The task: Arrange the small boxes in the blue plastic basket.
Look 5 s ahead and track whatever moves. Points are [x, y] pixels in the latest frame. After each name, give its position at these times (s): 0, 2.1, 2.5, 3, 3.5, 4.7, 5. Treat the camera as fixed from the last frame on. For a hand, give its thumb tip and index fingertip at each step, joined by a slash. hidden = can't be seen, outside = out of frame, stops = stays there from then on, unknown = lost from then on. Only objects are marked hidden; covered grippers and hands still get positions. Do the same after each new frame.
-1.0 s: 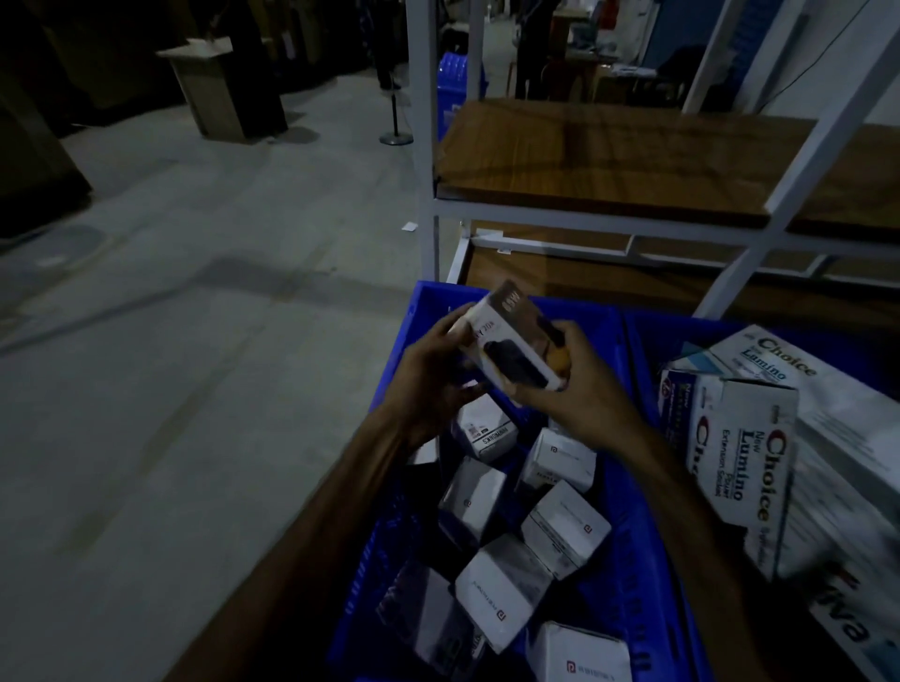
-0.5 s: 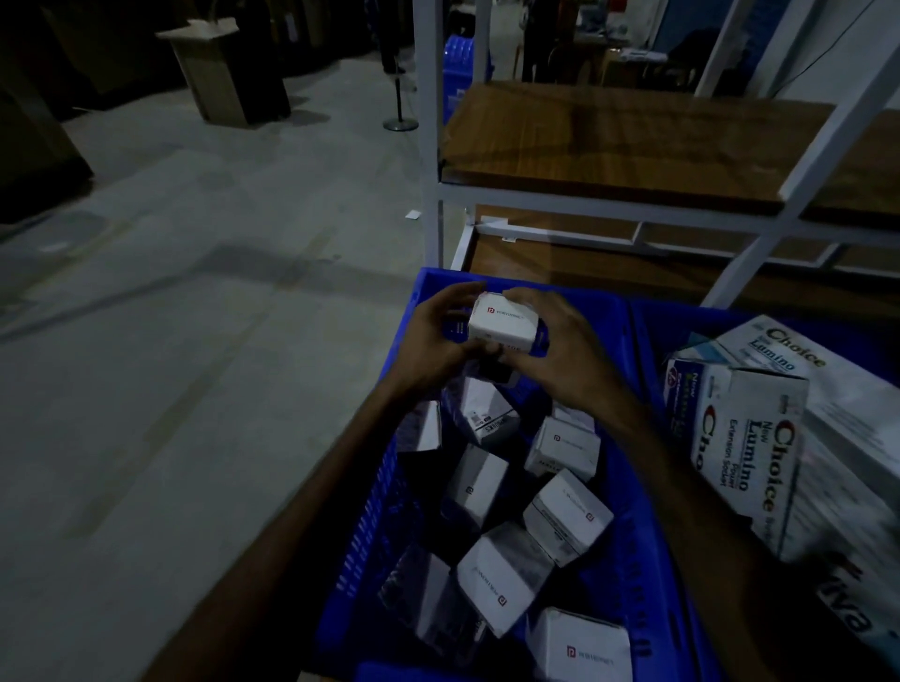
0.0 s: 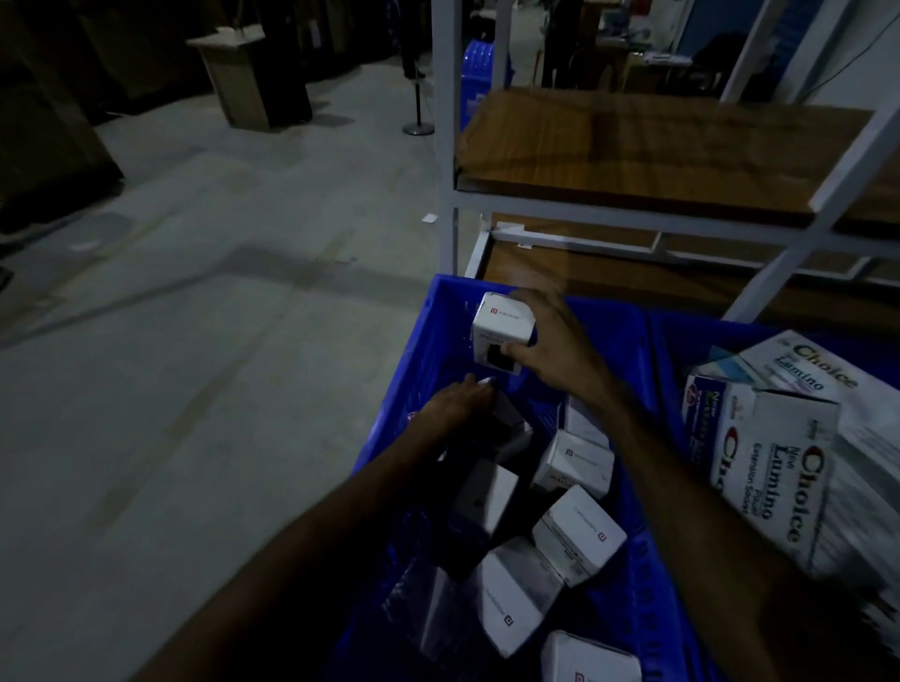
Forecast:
small white Halley 20K box: [502, 332] [462, 336] stops
small white Halley 20K box: [426, 439] [462, 424] [496, 396] [526, 396] [515, 364] [456, 356] [454, 357]
left hand: [493, 415]/[486, 379] [448, 434]/[475, 364] [470, 406]/[456, 348] [483, 391]/[538, 406] [494, 362]/[486, 334] [433, 350]/[427, 338] [432, 347]/[426, 339]
right hand: [509, 348]/[514, 297] [522, 408]/[524, 391] [569, 370]/[549, 342] [547, 389]/[560, 335] [501, 416]/[544, 344] [459, 376]/[469, 343] [457, 390]/[472, 339]

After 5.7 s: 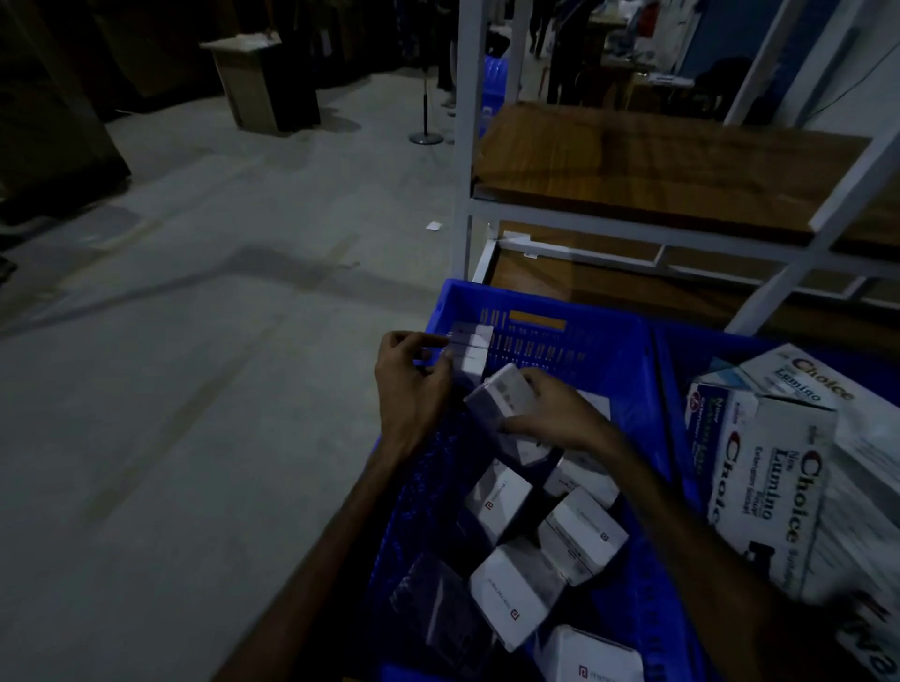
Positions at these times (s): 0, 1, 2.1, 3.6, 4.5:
small white Halley 20K box: [506, 412] [563, 409] [524, 373] [458, 389] hidden
small white Halley 20K box: [496, 501] [496, 501] [496, 501] [496, 501] [516, 388]
left hand: [446, 350]/[445, 343] [526, 391]/[529, 361] [497, 376]/[485, 338] [428, 359]/[436, 342] [474, 358]/[490, 366]
right hand: [497, 425]/[508, 383] [596, 344]/[559, 347] [515, 391]/[550, 348] [465, 399]/[486, 364] [517, 428]/[568, 302]

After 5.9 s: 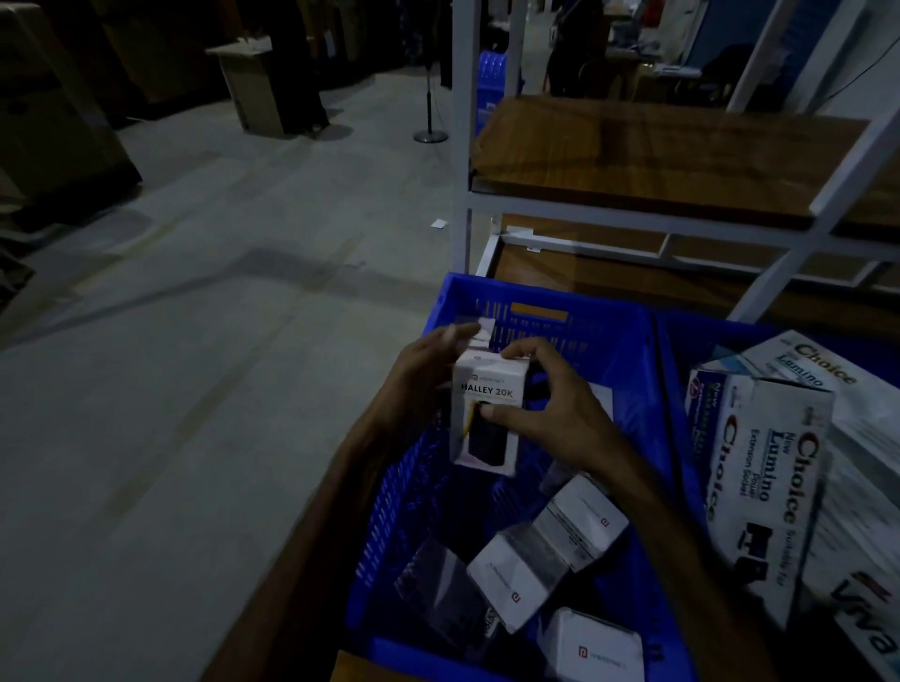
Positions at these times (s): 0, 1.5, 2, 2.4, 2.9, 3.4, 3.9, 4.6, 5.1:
small white Halley 20K box: [488, 411] [445, 415] stops
small white Halley 20K box: [516, 574] [504, 587] [500, 510] [523, 395] [520, 389] [529, 378] [533, 363] [479, 393] [478, 414]
left hand: [461, 333]/[478, 330] [432, 336]/[435, 338] [455, 345]/[457, 345] [514, 386]/[509, 341] [507, 416]/[513, 356] [529, 401]/[512, 346] [515, 382]/[504, 334] [467, 399]/[477, 317] [465, 417]/[490, 333]
right hand: [487, 411]/[505, 361] [522, 646]/[463, 551] [495, 527]/[481, 450] [492, 383]/[555, 317] [525, 350]/[544, 332] [570, 340]/[566, 321] [510, 399]/[592, 353] [541, 416]/[552, 371] [487, 419]/[510, 365]

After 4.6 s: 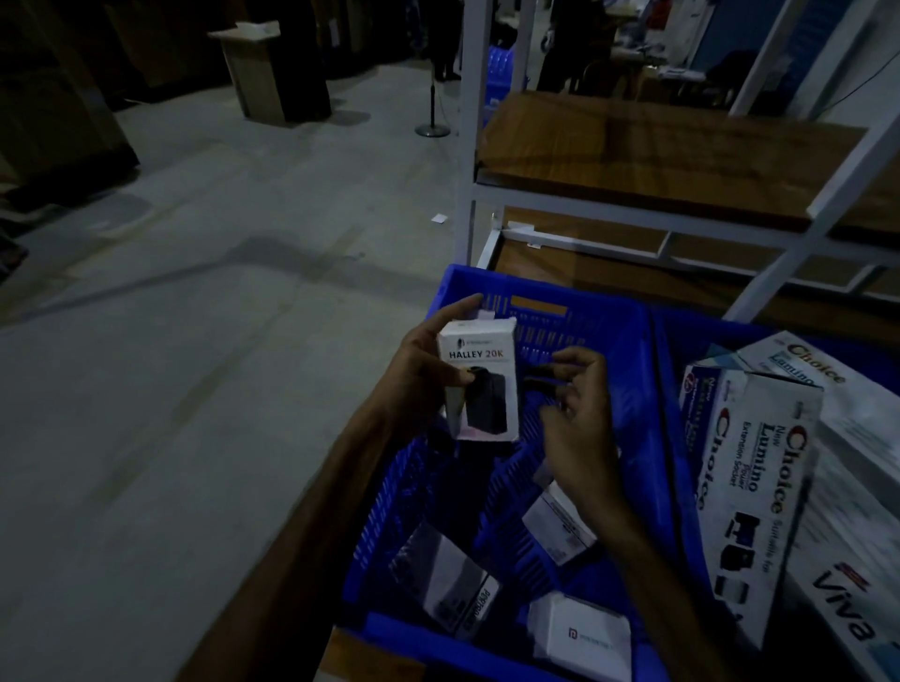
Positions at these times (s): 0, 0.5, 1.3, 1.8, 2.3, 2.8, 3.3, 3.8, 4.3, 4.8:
small white Halley 20K box: [480, 380] [479, 400] [431, 437] [419, 443] stops
small white Halley 20K box: [444, 579] [444, 579] [444, 579] [440, 579] [434, 554] [499, 443] [467, 434] [440, 420] [424, 457] [414, 471]
left hand: [467, 386]/[479, 306] [464, 403]/[492, 322] [407, 314]/[429, 298] [445, 333]/[457, 311] [445, 332]/[458, 316] [468, 381]/[475, 372] [450, 432]/[448, 419] [454, 449]/[454, 419] [428, 444]/[422, 365] [432, 505]/[449, 423]
right hand: [539, 404]/[552, 360] [486, 406]/[510, 354] [460, 465]/[454, 420] [430, 555]/[458, 501] [425, 582]/[426, 516] [539, 427]/[501, 409] [551, 396]/[492, 402] [508, 407]/[514, 368] [484, 421]/[486, 367] [437, 498]/[452, 433]

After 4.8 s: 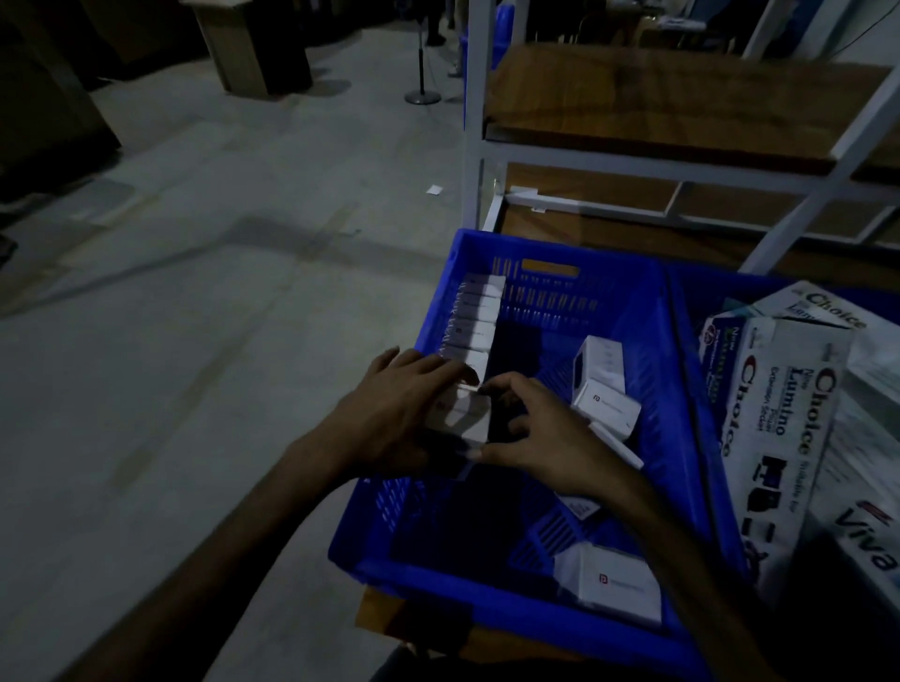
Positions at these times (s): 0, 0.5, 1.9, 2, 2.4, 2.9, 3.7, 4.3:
small white Halley 20K box: [457, 422] [443, 440] stops
small white Halley 20K box: [598, 475] [598, 475] [561, 401] [562, 403] [545, 402] [545, 385] [444, 469] [436, 484]
left hand: [463, 463]/[472, 385] [437, 453]/[461, 384] [514, 365]/[550, 378] [515, 394]/[550, 379] [568, 430]/[536, 387] [553, 418]/[511, 367] [437, 493]/[463, 423] [396, 487]/[410, 441]
right hand: [466, 457]/[476, 394] [534, 438]/[537, 394] [566, 413]/[565, 306] [579, 398]/[577, 300] [596, 364]/[578, 331] [561, 378]/[599, 302] [452, 516]/[461, 434] [521, 482]/[526, 431]

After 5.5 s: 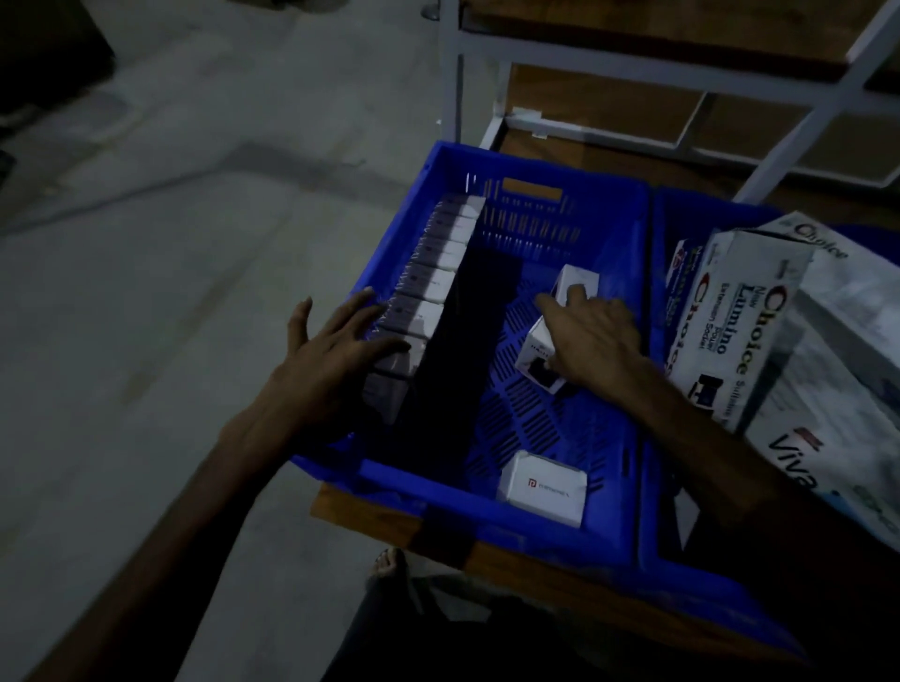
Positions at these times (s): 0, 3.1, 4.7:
small white Halley 20K box: [548, 353] [523, 205] [523, 205]
right hand: [553, 365]/[550, 301] [532, 293]/[538, 271] [576, 255]/[572, 252]

